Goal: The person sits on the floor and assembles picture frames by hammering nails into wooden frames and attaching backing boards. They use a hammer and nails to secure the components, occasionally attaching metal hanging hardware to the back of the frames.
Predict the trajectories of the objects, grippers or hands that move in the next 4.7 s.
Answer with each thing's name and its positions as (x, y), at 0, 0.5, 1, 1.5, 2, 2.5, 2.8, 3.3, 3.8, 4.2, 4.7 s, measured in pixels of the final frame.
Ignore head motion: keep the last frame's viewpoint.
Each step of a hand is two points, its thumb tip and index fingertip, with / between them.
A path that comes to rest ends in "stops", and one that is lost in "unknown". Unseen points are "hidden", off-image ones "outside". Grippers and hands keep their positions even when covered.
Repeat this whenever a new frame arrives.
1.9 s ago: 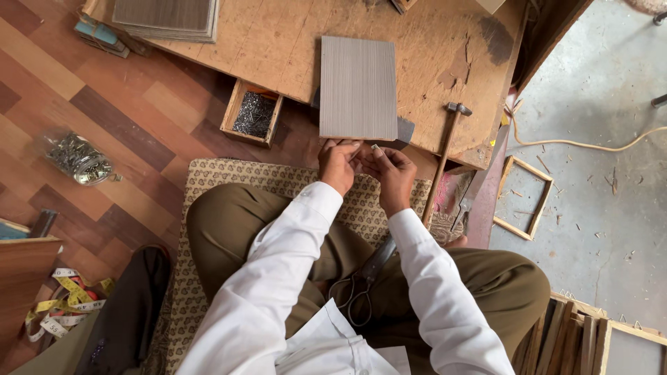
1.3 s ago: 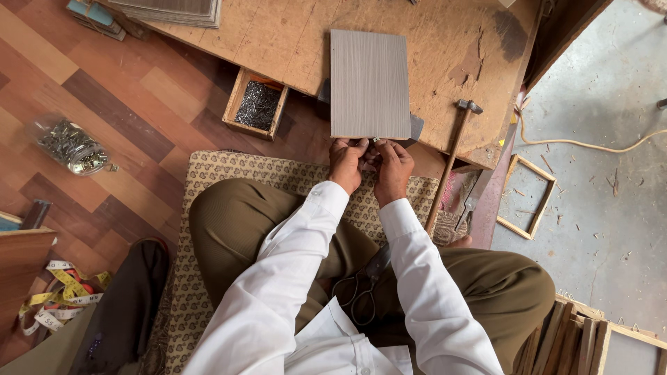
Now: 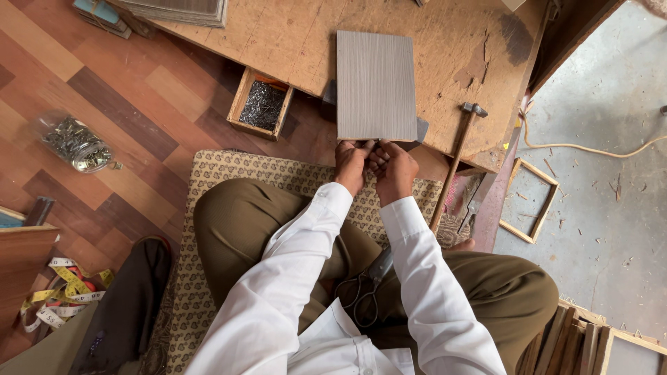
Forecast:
wooden frame with gray striped backing: (376, 85) (376, 87) (378, 86) (380, 80) (380, 65) (381, 61) stops
small metal hanger: (377, 142) (379, 142) (376, 141) (378, 134) (378, 117) (378, 117) (376, 110) (377, 112) stops
left hand: (372, 141)/(369, 140) (373, 141)/(373, 139) (372, 141)/(374, 139) (372, 132)/(375, 133) (355, 112)/(357, 117) (341, 100)/(344, 82) (341, 100)/(343, 92) (341, 98)/(345, 90) (341, 96)/(346, 89) (338, 96)/(344, 89) (263, 108)/(267, 101)
right hand: (386, 140)/(383, 143) (384, 143)/(379, 145) (382, 139)/(377, 143) (383, 135)/(376, 135) (425, 162)/(423, 159) (393, 121)/(385, 130) (375, 111)/(369, 114) (379, 115)/(374, 117) (379, 115)/(373, 116) (378, 116)/(373, 117) (428, 190)/(452, 180)

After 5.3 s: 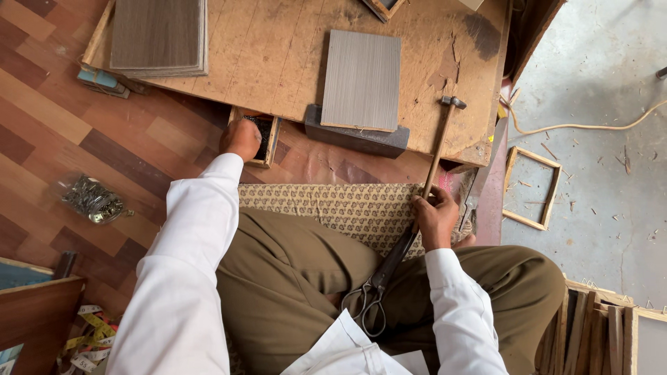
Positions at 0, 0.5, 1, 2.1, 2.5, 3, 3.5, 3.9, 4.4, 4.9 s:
wooden frame with gray striped backing: (362, 80) (362, 80) (362, 80) (364, 80) (364, 80) (363, 80) (364, 79) (362, 80) (365, 74) (399, 133)
wooden-handled hammer: (436, 159) (437, 164) (438, 164) (411, 166) (387, 175) (402, 157) (385, 169) (392, 170) (443, 174) (430, 169)
left hand: (259, 138)/(260, 138) (301, 103)/(306, 102) (347, 115)/(351, 112) (359, 123)/(360, 123) (359, 123)/(357, 121) (356, 118)/(356, 116) (346, 116)/(350, 111) (347, 121)/(350, 115) (363, 107)/(368, 108) (325, 95)/(326, 94)
right hand: (417, 195)/(424, 187) (418, 196)/(426, 187) (419, 195)/(424, 187) (413, 208)/(413, 205) (403, 212)/(409, 202) (413, 210)/(419, 197) (409, 207)/(412, 198) (408, 208)/(411, 205) (436, 197)/(439, 193) (446, 188)/(428, 182)

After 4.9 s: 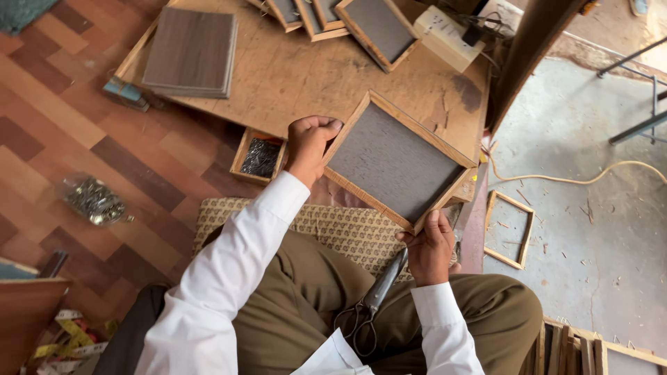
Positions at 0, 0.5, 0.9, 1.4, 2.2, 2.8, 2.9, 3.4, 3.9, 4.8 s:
wooden frame with gray striped backing: (398, 162) (375, 115) (369, 120) stops
wooden-handled hammer: (427, 190) (415, 176) (415, 176) (426, 202) (425, 202) (423, 202) (425, 199) (428, 196) (406, 193) (408, 185)
left hand: (339, 122)/(340, 121) (259, 168)/(266, 163) (259, 166)/(264, 166) (260, 167)/(265, 166) (269, 146)/(274, 150) (363, 149)/(365, 149) (362, 151)/(365, 152) (363, 153)/(364, 153) (363, 155)/(364, 155) (358, 148)/(362, 147)
right hand: (439, 212)/(423, 205) (384, 148)/(388, 136) (396, 175)/(409, 162) (408, 231)/(416, 224) (404, 231)/(410, 223) (405, 231)/(410, 223) (406, 230)/(411, 223) (416, 224)/(406, 224) (399, 234)/(401, 229) (404, 235)/(409, 225)

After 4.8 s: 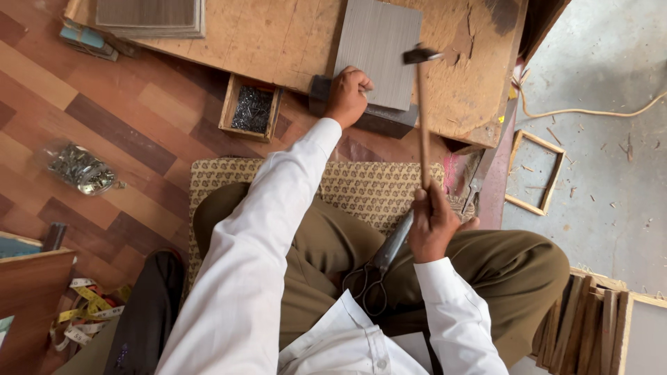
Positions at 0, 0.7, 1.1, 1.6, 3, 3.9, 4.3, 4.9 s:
wooden frame with gray striped backing: (378, 53) (376, 51) (375, 52) (408, 38) outside outside stops
wooden-handled hammer: (424, 135) (415, 145) (431, 159) (441, 156) (445, 160) stops
empty wooden frame: (535, 173) (535, 173) (535, 173) (535, 173) (535, 173) (535, 170) (592, 145) (471, 81)
left hand: (364, 89)/(369, 87) (361, 86)/(368, 81) (363, 102)/(367, 85) (339, 44)/(344, 43) (387, 150)/(391, 150) (361, 127)/(362, 127) (364, 132)/(366, 132) (364, 94)/(372, 84)
right hand: (418, 190)/(425, 178) (416, 191)/(423, 182) (423, 188)/(413, 187) (451, 181)/(463, 172) outside (511, 199)/(511, 194) (577, 168)/(593, 172) (545, 110)/(535, 104)

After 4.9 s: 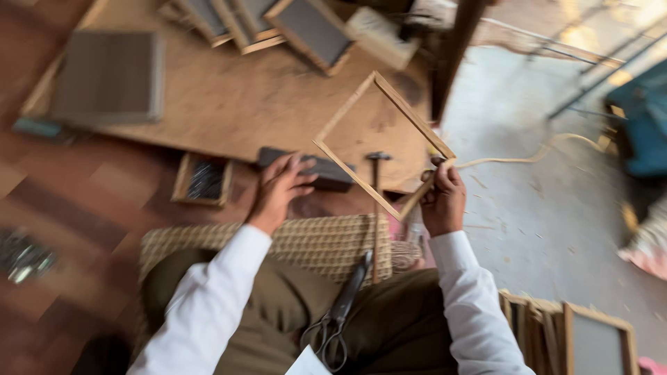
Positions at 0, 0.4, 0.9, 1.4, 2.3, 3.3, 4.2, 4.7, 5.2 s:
empty wooden frame: (385, 146) (359, 172) (346, 124) (302, 132) (300, 133) (297, 168) (299, 168) hidden hidden
brown wood-grain backing board: (106, 75) (106, 75) (106, 75) (101, 69) (139, 41) (297, 131) stops
left hand: (294, 163)/(301, 154) (299, 165)/(303, 157) (226, 122)/(221, 112) (154, 103)/(138, 111) (134, 97)/(123, 88) (250, 160)/(251, 144) (252, 160)/(251, 146) (248, 163)/(245, 143) (217, 187)/(221, 183)
right hand: (444, 164)/(436, 160) (422, 170)/(413, 172) (400, 163)/(398, 157) (337, 170)/(336, 163) (343, 158)/(351, 146) (339, 172)/(339, 165) (339, 170)/(339, 166) (339, 170)/(334, 166) (333, 176)/(331, 167)

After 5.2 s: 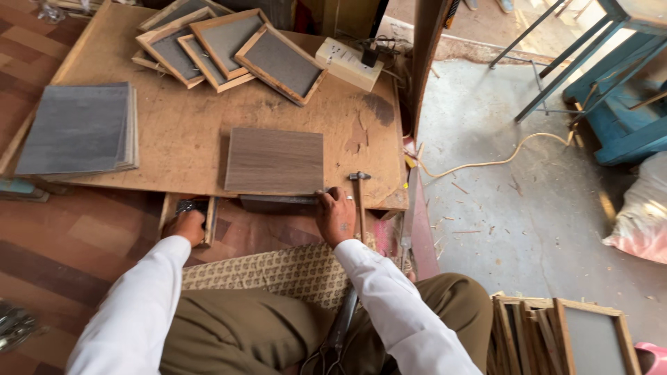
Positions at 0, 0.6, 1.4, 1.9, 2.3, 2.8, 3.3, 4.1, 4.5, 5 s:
wooden-handled hammer: (362, 224) (362, 224) (362, 224) (362, 224) (363, 233) (342, 236) (343, 240) (344, 233) (349, 220) (352, 220)
left hand: (204, 225)/(207, 221) (201, 230)/(205, 225) (241, 180)/(242, 180) (309, 191)/(312, 192) (312, 193)/(312, 191) (308, 186)/(310, 186) (311, 191)/(313, 193) (311, 193)/(312, 194) (307, 189)/(309, 186) (302, 188)/(307, 179)
right hand: (320, 201)/(317, 192) (324, 209)/(319, 193) (319, 193)/(321, 196) (330, 205)/(337, 195) (368, 241)/(360, 245) (348, 269)/(348, 265) (345, 274)/(344, 274) (352, 271)/(354, 264) (357, 266)/(361, 253) (363, 259)/(366, 247)

